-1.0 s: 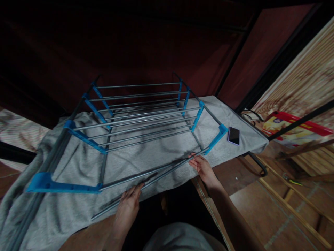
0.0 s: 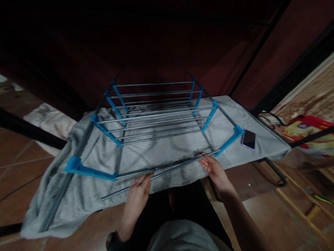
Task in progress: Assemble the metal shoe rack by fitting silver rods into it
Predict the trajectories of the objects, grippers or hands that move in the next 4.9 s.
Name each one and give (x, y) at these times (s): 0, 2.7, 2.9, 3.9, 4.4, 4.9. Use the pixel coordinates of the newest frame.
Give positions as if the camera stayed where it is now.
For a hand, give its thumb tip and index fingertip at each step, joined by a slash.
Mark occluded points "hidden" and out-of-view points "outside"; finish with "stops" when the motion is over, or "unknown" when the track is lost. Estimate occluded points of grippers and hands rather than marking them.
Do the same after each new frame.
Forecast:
silver metal rod: (164, 172) hidden (168, 159) stops
left hand: (149, 181)/(155, 174) (97, 179)/(87, 177) (91, 173)/(92, 168) (96, 168)/(96, 170) (100, 169)/(98, 168) (98, 172)/(100, 169)

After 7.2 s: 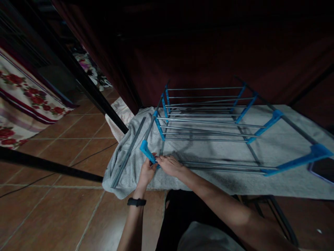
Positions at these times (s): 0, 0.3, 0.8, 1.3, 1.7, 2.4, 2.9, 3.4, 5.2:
metal shoe rack with blue brackets: (210, 130) (210, 129) (210, 129) (210, 129) (210, 129) (207, 131) (203, 130) (204, 128) (203, 124)
left hand: (158, 164)/(156, 155) (158, 164)/(156, 156) (158, 164)/(156, 156) (158, 164)/(156, 157) (158, 164)/(157, 158) (158, 163)/(157, 160) (143, 147)/(142, 146) (147, 111)/(146, 110) (164, 97)/(164, 98)
right hand: (161, 162)/(156, 161) (161, 163)/(157, 162) (161, 164)/(157, 163) (161, 164)/(158, 163) (161, 164)/(158, 164) (165, 165)/(163, 163) (167, 159)/(165, 159) (185, 109)/(181, 110) unknown

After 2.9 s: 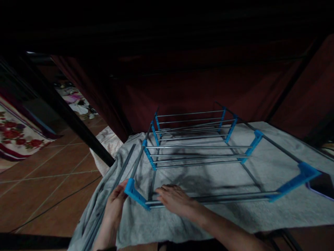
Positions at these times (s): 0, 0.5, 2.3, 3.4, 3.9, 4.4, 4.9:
left hand: (131, 185)/(130, 182) (136, 141)/(135, 140) (154, 125)/(154, 126) (154, 125)/(154, 126) (155, 124)/(155, 125) (151, 120)/(150, 121) (218, 139)/(220, 134)
right hand: (158, 198)/(156, 197) (175, 136)/(171, 136) unknown

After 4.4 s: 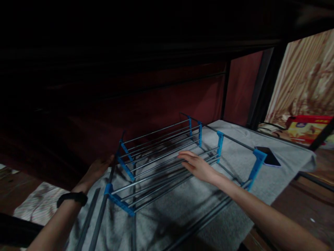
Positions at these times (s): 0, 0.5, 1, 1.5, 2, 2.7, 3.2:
left hand: (113, 155)/(114, 156) (192, 153)/(193, 147) (208, 153)/(211, 150) (205, 148)/(212, 143) (206, 146)/(211, 141) (206, 146)/(212, 141) (215, 160)/(219, 156)
right hand: (183, 163)/(176, 159) (250, 135)/(249, 134) (224, 143)/(223, 142) (219, 142)/(219, 141) (220, 142)/(219, 141) (220, 142)/(218, 142) (220, 149)/(220, 147)

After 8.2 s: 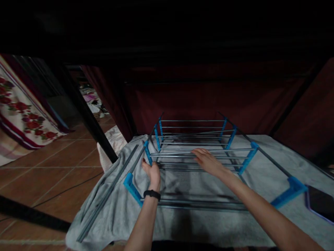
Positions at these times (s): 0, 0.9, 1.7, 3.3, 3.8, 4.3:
metal shoe rack with blue brackets: (198, 160) (196, 160) (197, 162) (191, 158) stops
silver metal rod: (198, 154) (197, 150) (197, 151) (191, 154) stops
left hand: (153, 162)/(146, 157) (150, 151)/(150, 147) (150, 150)/(150, 147) unknown
right hand: (196, 158)/(191, 154) (186, 150)/(180, 149) (181, 150)/(181, 152) (185, 152)/(182, 147) (258, 133)/(256, 138) (250, 142)/(248, 146)

